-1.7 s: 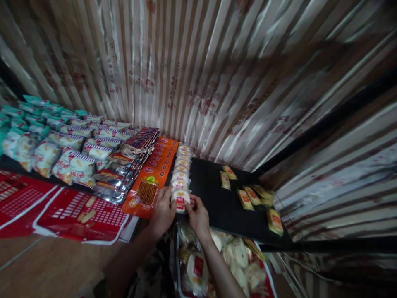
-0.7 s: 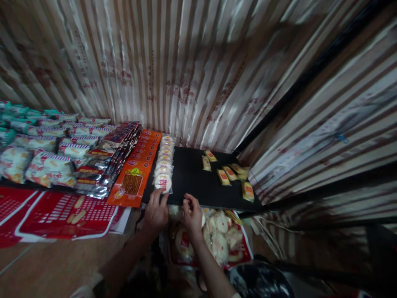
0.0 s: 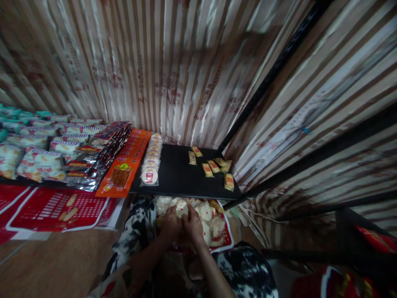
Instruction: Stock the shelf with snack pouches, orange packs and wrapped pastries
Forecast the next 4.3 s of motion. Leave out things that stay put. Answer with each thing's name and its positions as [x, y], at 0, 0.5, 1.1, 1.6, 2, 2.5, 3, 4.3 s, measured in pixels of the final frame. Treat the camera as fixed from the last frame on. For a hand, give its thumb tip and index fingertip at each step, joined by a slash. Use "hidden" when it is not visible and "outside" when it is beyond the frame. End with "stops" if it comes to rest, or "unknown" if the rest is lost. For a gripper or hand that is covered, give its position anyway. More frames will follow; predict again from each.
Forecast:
round white wrapped pastry with red label: [181, 209] [181, 212] [179, 208] [169, 212] [162, 205] [163, 201] [161, 200] [155, 193]
left hand: [177, 219]/[179, 206] [175, 218]/[179, 205] [179, 212]/[179, 206] [165, 208]/[167, 209] [155, 198]/[159, 198] [158, 199]/[159, 198] [159, 204]/[160, 202] [150, 199]/[149, 194]
right hand: [186, 215]/[186, 205] [188, 212]/[188, 211] [178, 221]/[178, 211] [178, 216]/[179, 207] [169, 209]/[174, 202] [169, 204]/[174, 198] [167, 206]/[169, 204] [158, 195]/[161, 191]

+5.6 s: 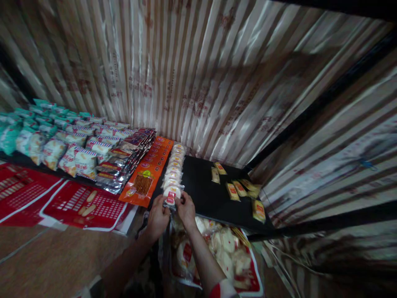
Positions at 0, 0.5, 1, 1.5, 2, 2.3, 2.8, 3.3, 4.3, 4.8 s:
round white wrapped pastry with red label: [171, 196] [171, 193] [171, 189] stops
left hand: [165, 208]/[168, 198] [164, 203]/[165, 193] [165, 199]/[166, 190] [164, 200]/[167, 191] [166, 203]/[167, 189] [166, 205]/[168, 190] [166, 206]/[169, 190] [178, 230]/[186, 224] [193, 269]/[193, 254] [197, 265]/[198, 249]
right hand: [178, 198]/[178, 192] [177, 195]/[178, 191] [178, 192]/[178, 187] [178, 191]/[180, 186] [177, 190]/[180, 184] [176, 190]/[179, 185] [179, 193]/[181, 187] [199, 216]/[195, 212] [223, 257]/[220, 250] [222, 262]/[218, 251]

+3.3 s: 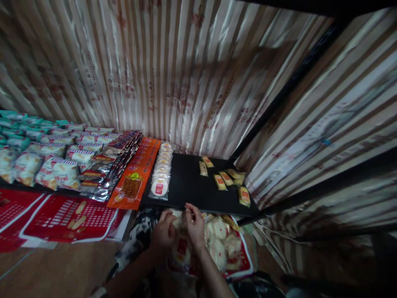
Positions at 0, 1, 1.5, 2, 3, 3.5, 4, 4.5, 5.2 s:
round white wrapped pastry with red label: hidden hidden [193, 247] [195, 260] [187, 242] [183, 234] [190, 235] [194, 243] [183, 233]
left hand: [170, 226]/[177, 219] [189, 261]/[188, 246] [190, 256]/[191, 241] [191, 257]/[193, 256] [182, 228]/[181, 233] [177, 225]/[173, 224] [179, 228]/[174, 226] [185, 232]/[185, 226] [180, 224]/[179, 219]
right hand: [188, 210]/[185, 206] [214, 244]/[212, 238] [213, 249]/[210, 240] [204, 261]/[203, 241] [197, 244]/[196, 244] [192, 236]/[194, 239] [199, 240]/[200, 235] [197, 250]/[197, 245] [193, 248]/[192, 239]

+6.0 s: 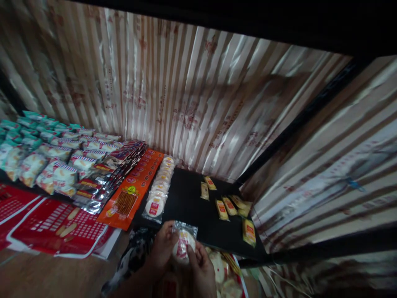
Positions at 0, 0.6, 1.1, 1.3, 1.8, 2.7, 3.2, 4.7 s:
round white wrapped pastry with red label: [184, 244] [187, 205] [186, 189] [185, 187] [184, 176] [180, 168] stops
left hand: [180, 231]/[179, 226] [179, 219]/[183, 208] [183, 202]/[185, 192] [184, 201]/[186, 193] [186, 186]/[188, 181] [183, 175]/[183, 172] [183, 176]/[184, 173] outside/[204, 286]
right hand: [190, 247]/[188, 241] [192, 206]/[193, 204] [190, 191]/[191, 189] [189, 191]/[190, 189] [188, 179]/[188, 178] [184, 171]/[187, 170] [186, 173]/[187, 171] outside/[198, 292]

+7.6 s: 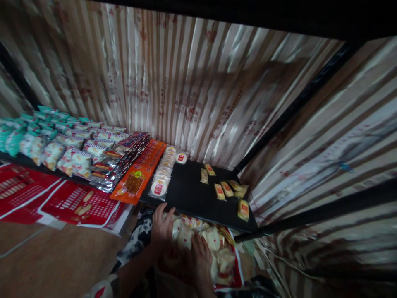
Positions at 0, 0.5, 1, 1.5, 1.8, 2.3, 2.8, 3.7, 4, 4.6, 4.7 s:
round white wrapped pastry with red label: [185, 238] [185, 238] [182, 238] [184, 240] [189, 241] [193, 239] [195, 232] [192, 210] [191, 207] [191, 190] [190, 184]
left hand: [169, 219]/[174, 209] [160, 197]/[165, 188] [176, 246]/[178, 232] [180, 239]/[182, 235] [185, 248]/[189, 244] [194, 258]/[197, 253] [185, 229]/[183, 218] [187, 212]/[182, 207] [186, 204]/[183, 200] [186, 186]/[187, 180] [184, 181]/[183, 174]
right hand: [190, 249]/[192, 238] [191, 247]/[191, 236] [187, 250]/[188, 238] [187, 249]/[186, 239] [201, 244]/[195, 236] [203, 243]/[202, 230] [206, 231]/[203, 220] [200, 214]/[202, 209] [199, 210]/[202, 206] [195, 189]/[193, 188] [194, 183]/[194, 183]

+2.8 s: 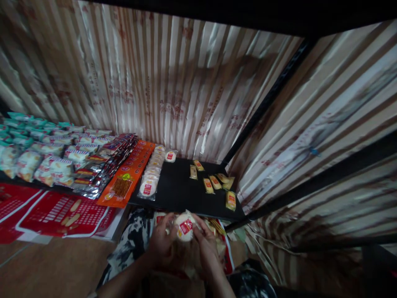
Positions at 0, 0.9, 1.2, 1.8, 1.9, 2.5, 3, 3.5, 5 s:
round white wrapped pastry with red label: [184, 227] [181, 207] [180, 203] [179, 187] [178, 181] [173, 160] stops
left hand: [174, 225]/[173, 215] [176, 208]/[172, 205] [174, 201]/[172, 197] [174, 183]/[175, 178] [173, 179]/[172, 172] [177, 168]/[176, 164] [175, 165]/[175, 162] [175, 166]/[176, 163] [174, 240]/[170, 226]
right hand: [193, 225]/[192, 214] [187, 209]/[191, 204] [187, 206]/[191, 201] [182, 185]/[182, 185] [182, 180]/[183, 180] [176, 163]/[177, 164] [175, 160]/[176, 160] [176, 161]/[177, 160] [181, 240]/[178, 230]

